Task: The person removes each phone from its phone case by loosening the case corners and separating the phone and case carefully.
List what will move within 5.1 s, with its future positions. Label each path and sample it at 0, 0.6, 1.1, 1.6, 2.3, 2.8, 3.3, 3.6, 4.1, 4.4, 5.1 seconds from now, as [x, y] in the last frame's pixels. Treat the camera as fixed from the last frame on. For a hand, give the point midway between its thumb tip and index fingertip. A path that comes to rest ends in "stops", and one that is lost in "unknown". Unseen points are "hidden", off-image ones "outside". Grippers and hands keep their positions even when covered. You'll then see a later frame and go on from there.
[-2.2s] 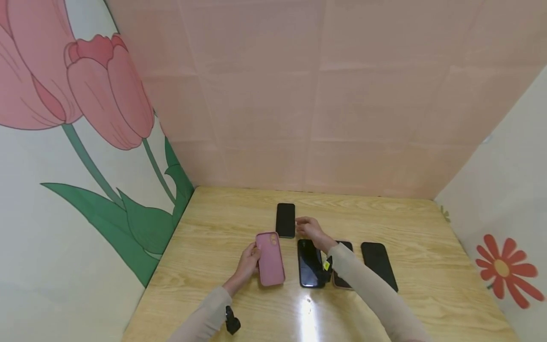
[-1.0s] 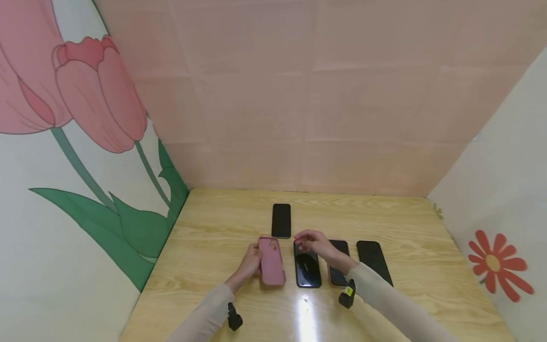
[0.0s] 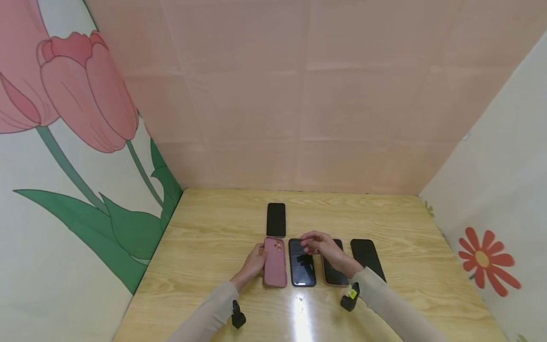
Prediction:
left hand: [276, 247] [273, 249] [273, 250] [272, 251] [279, 256] [283, 258] stops

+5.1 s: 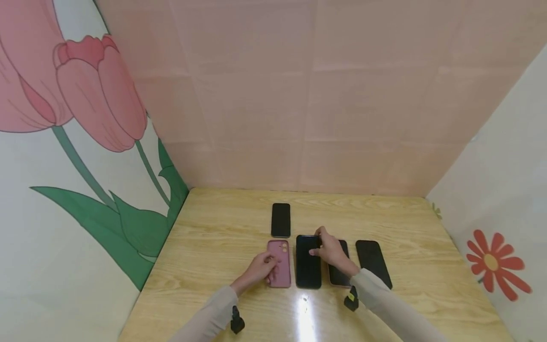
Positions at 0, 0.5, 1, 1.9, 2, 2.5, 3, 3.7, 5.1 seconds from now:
black smartphone with silver edge: [309, 261] [312, 261] [314, 259] [297, 261] [296, 262] [294, 255] [294, 257] [296, 260] [288, 257]
black phone case: [309, 261] [312, 261] [314, 259] [297, 261] [296, 262] [294, 255] [294, 257] [296, 260] [288, 257]
left hand: [289, 261] [291, 262] [293, 263] [304, 254] [305, 254] [301, 248] [302, 249] [302, 250] [295, 251]
right hand: [323, 243] [329, 237] [331, 236] [315, 236] [313, 237] [309, 232] [312, 235] [311, 240] [306, 244]

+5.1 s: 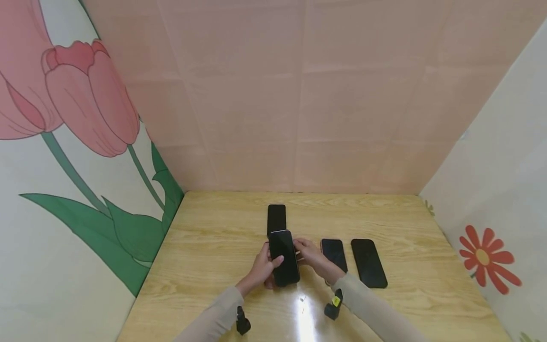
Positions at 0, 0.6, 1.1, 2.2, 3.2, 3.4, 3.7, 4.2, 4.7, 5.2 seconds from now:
black smartphone with silver edge: [284, 257] [277, 248] stops
black phone case: [284, 257] [277, 248] stops
right hand: [301, 244] [299, 255] [301, 255] [301, 259] [303, 254] [300, 255] stops

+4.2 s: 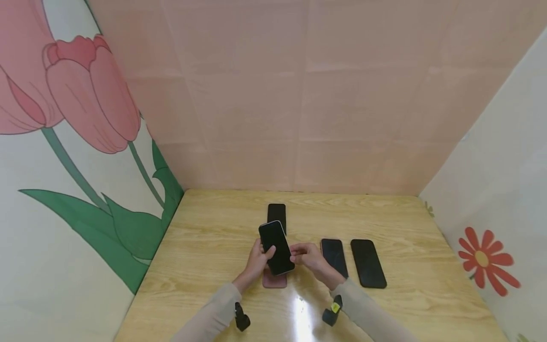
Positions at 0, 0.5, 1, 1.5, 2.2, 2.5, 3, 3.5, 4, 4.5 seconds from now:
black smartphone with silver edge: [277, 248] [276, 248] [276, 248] [278, 250] [280, 250] [281, 250] [289, 237] [297, 228] [301, 223] [301, 220]
black phone case: [277, 248] [276, 249] [276, 248] [276, 251] [269, 252] [270, 253] [273, 256] stops
right hand: [300, 255] [297, 258] [298, 256] [301, 261] [302, 261] [304, 261] [312, 250] [319, 239] [320, 234] [321, 231]

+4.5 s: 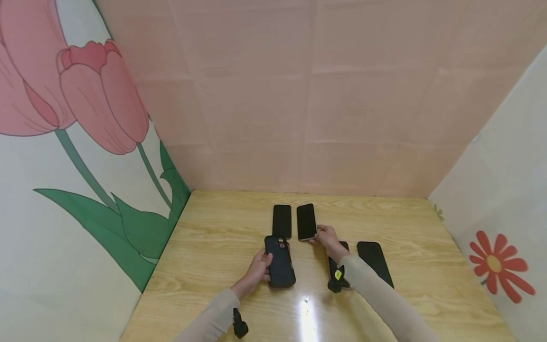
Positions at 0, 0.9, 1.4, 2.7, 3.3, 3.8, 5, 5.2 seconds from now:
black phone case: [279, 261] [284, 265] [284, 265] [306, 265] [308, 265] [301, 268] stops
left hand: [282, 251] [286, 252] [288, 252] [312, 260] [311, 258] [306, 253] [309, 262] [308, 262]
right hand: [326, 233] [330, 232] [332, 232] [339, 243] [339, 243] [343, 242] [352, 248] [352, 251]

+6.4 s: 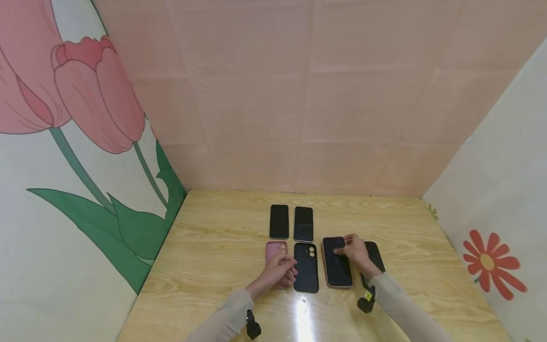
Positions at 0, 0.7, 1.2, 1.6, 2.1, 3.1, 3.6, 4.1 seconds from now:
smartphone in peach case: [337, 262] [337, 262] [337, 257] [325, 258] [311, 260] [303, 263] stops
right hand: [351, 246] [355, 239] [356, 234] [343, 233] [329, 234] [316, 237] [316, 241] [316, 242]

